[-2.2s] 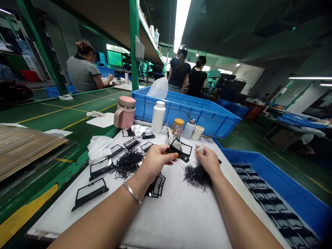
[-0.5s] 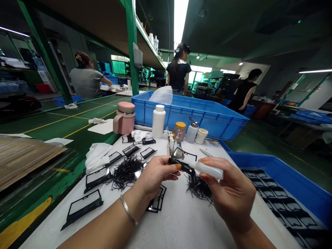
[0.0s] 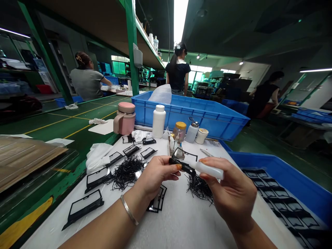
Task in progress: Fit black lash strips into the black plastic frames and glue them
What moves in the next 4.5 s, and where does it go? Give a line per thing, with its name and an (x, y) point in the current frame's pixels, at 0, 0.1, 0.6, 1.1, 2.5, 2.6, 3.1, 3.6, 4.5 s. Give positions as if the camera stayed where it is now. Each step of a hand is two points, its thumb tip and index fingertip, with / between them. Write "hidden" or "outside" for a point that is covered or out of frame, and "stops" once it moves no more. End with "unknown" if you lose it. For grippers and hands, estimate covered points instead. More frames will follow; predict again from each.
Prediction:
black plastic frame: (184, 160) (184, 160) (184, 160) (184, 160) (180, 156) (180, 156) (180, 156) (170, 146) (166, 144)
small white glue bottle: (209, 170) (208, 170) (209, 171) (210, 171) (216, 172) (216, 172) (217, 172) (204, 171) (211, 159)
left hand: (186, 166)/(183, 168) (186, 166)/(183, 168) (185, 166)/(183, 167) (183, 166)/(182, 167) (180, 163)/(179, 164) (179, 163)/(179, 164) (180, 162)/(178, 164) (171, 152)/(169, 154) (168, 150)/(166, 151)
right hand: (202, 172)/(204, 164) (202, 173)/(204, 164) (202, 172)/(204, 164) (203, 172)/(205, 165) (209, 172)/(211, 166) (209, 172)/(211, 166) (210, 172)/(211, 166) (200, 172)/(199, 172) (206, 157)/(209, 153)

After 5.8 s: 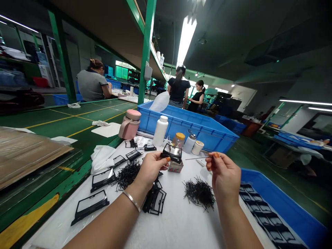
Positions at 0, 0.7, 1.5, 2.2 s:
black plastic frame: (172, 153) (180, 162) (180, 161) (172, 153)
thin applicator stick: (196, 158) (188, 160) (193, 161) (202, 159)
left hand: (173, 158)/(171, 160) (180, 167)/(180, 168) (180, 167)/(180, 167) (173, 159)/(171, 160)
right hand: (215, 154)/(210, 155) (201, 158)/(196, 158) (207, 157)/(201, 159) (222, 157)/(217, 158)

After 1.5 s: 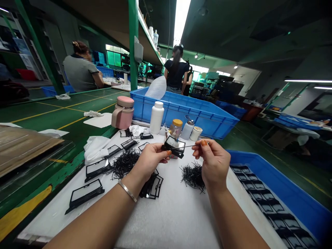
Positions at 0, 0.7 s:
black plastic frame: (174, 147) (166, 139)
thin applicator stick: (188, 146) (198, 143)
left hand: (175, 152)/(175, 153) (168, 145)/(166, 146)
right hand: (203, 141)/(197, 143) (220, 139)/(214, 142)

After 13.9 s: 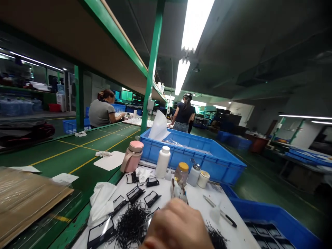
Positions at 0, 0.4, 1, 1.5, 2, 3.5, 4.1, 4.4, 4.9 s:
black plastic frame: hidden hidden hidden hidden (169, 222) (201, 204) (198, 206) (197, 207) (192, 214)

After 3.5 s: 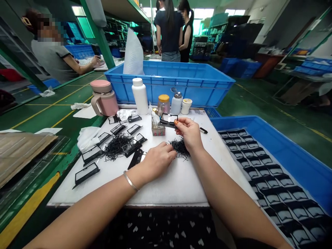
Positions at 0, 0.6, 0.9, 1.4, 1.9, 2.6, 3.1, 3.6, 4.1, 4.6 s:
black plastic frame: (169, 121) (166, 123) (165, 124) (157, 128) (153, 132) (152, 133) (152, 133) (151, 132) (152, 132) (155, 131)
left hand: (173, 156)/(173, 158) (173, 156)/(174, 159) (173, 158)/(173, 161) (154, 135)/(156, 133) (152, 135)/(155, 135) (152, 134)/(155, 135) (152, 133)/(152, 130) (151, 131)/(145, 122) (150, 131)/(146, 121) (130, 121)/(127, 115)
right hand: (175, 121)/(175, 121) (171, 124)/(173, 123) (169, 124)/(171, 124) (164, 127)/(164, 128) (158, 132)/(156, 131) (157, 134)/(155, 132) (158, 133)/(158, 132) (157, 135)/(157, 134) (157, 136)/(157, 134) (159, 134)/(160, 133)

